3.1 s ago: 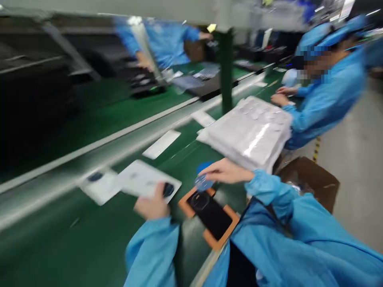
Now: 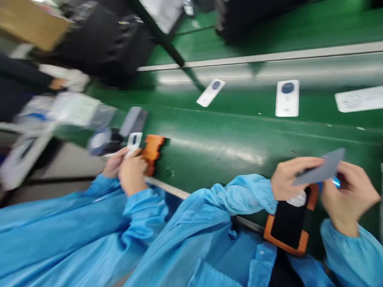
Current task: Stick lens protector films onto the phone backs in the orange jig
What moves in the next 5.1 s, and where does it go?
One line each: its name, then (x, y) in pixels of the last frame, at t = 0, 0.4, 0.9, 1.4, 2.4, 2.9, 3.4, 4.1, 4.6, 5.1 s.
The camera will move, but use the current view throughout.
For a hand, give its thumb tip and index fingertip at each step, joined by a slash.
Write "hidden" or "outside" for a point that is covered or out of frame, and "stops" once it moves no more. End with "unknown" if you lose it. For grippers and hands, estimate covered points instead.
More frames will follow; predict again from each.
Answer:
white phone back cover: (320, 168) (312, 172) (309, 173) (313, 177) (297, 223) (291, 217) (291, 215) (291, 212) (340, 100) (304, 104)
white phone back cover: (287, 98) (287, 98) (287, 98) (287, 98) (287, 98) (287, 98) (287, 98) (287, 98) (319, 101) (342, 102)
left hand: (328, 182)/(334, 171) (321, 181)/(329, 168) (319, 183)/(329, 168) (323, 189)/(339, 172) (290, 224)/(306, 217) (281, 209)/(291, 203) (278, 216)/(289, 207) (306, 189)/(298, 182) (291, 140)/(288, 144) (296, 157)/(291, 158)
right hand: (326, 170)/(327, 170) (331, 169)/(326, 167) (335, 170)/(327, 169) (337, 173)/(330, 175) (322, 230)/(306, 218) (310, 219)/(302, 203) (306, 223)/(299, 202) (309, 229)/(298, 207) (332, 133)/(325, 129) (333, 100)/(360, 97)

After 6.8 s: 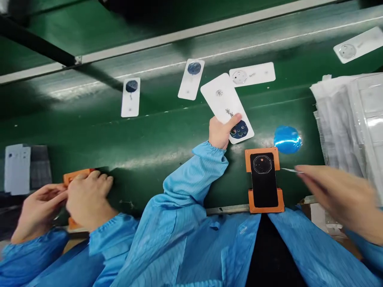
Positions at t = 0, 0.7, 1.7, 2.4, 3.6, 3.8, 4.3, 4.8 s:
white phone back cover: (227, 108) (241, 108) (258, 132) (268, 137) (234, 140) (271, 192) (270, 186) (267, 182)
round lens protector film: (290, 170) (260, 163) (263, 164) (263, 164) (263, 164) hidden hidden hidden
left hand: (241, 113)/(236, 110) (247, 116)/(250, 115) (261, 136)/(267, 132) (268, 147)/(276, 130) (235, 147)/(241, 133) (258, 194)/(275, 179) (259, 189)/(267, 175) (254, 183)/(263, 169)
right hand: (303, 178)/(296, 170) (269, 161)/(263, 155) (270, 134)/(271, 136) (275, 133)/(270, 134) (304, 150)/(311, 159) (295, 177)/(292, 170) (283, 184)/(274, 179) (278, 179)/(265, 165)

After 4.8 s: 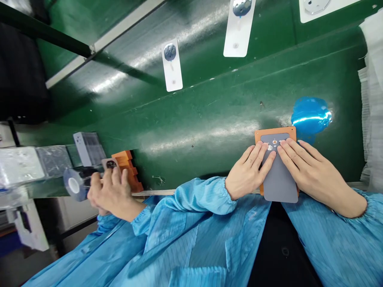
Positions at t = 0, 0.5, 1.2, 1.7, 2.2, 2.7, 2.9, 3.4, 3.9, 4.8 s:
white phone back cover: (279, 167) (278, 166) (278, 171) (335, 133) outside outside stops
white phone back cover: (239, 26) (239, 26) (239, 26) (239, 26) (239, 26) outside outside outside outside (251, 60)
round lens protector film: hidden hidden hidden hidden hidden hidden hidden outside (355, 166) (273, 146)
left hand: (264, 167)/(274, 153) (263, 175)/(271, 158) (282, 137)/(273, 130) (271, 127)/(274, 124) (220, 21)/(221, 24) (283, 43)/outside (282, 38)/outside (284, 37)/outside outside (263, 85)/(258, 78)
right hand: (293, 164)/(277, 148) (293, 171)/(275, 157) (295, 171)/(281, 159) (293, 129)/(294, 125) (293, 139)/(299, 124) outside outside unknown

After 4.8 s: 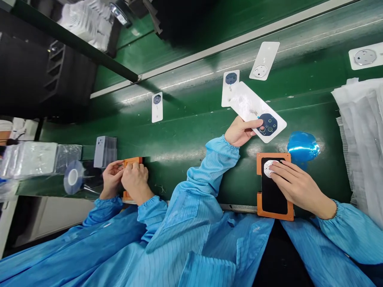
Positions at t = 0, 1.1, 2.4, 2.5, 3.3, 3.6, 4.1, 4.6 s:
white phone back cover: (257, 112) (275, 130) (262, 176) (277, 189) (276, 189) (275, 188) stops
left hand: (265, 122)/(262, 116) (274, 136)/(287, 138) (258, 177)/(270, 163) (263, 189)/(276, 173) (265, 184)/(268, 175) (263, 184)/(268, 178) (261, 196)/(266, 176) (276, 160)/(272, 156)
right hand: (280, 179)/(267, 175) (288, 136)/(287, 138) (319, 158)/(321, 161) (311, 170)/(310, 165) (288, 187)/(274, 175) (286, 188)/(272, 171) (286, 190)/(273, 173) (288, 191)/(275, 174)

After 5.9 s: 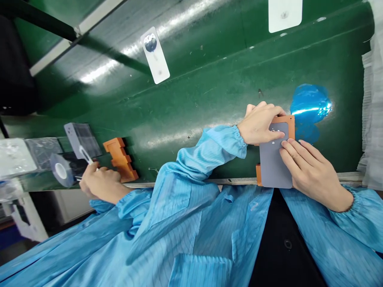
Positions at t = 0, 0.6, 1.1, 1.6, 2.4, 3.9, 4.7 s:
white phone back cover: (276, 155) (275, 154) (274, 152) (274, 153) (362, 113) outside outside
white phone back cover: (285, 14) (285, 14) (285, 14) (285, 14) (285, 14) outside (250, 5)
left hand: (283, 134)/(284, 120) (281, 134)/(283, 121) (284, 133)/(284, 122) (281, 133)/(283, 120) (283, 114)/(288, 114) (266, 12)/outside (275, 3)/(262, 11)
right hand: (293, 165)/(278, 151) (291, 162)/(276, 153) (289, 161)/(274, 154) (290, 161)/(274, 151) (291, 119)/(298, 106) outside unknown

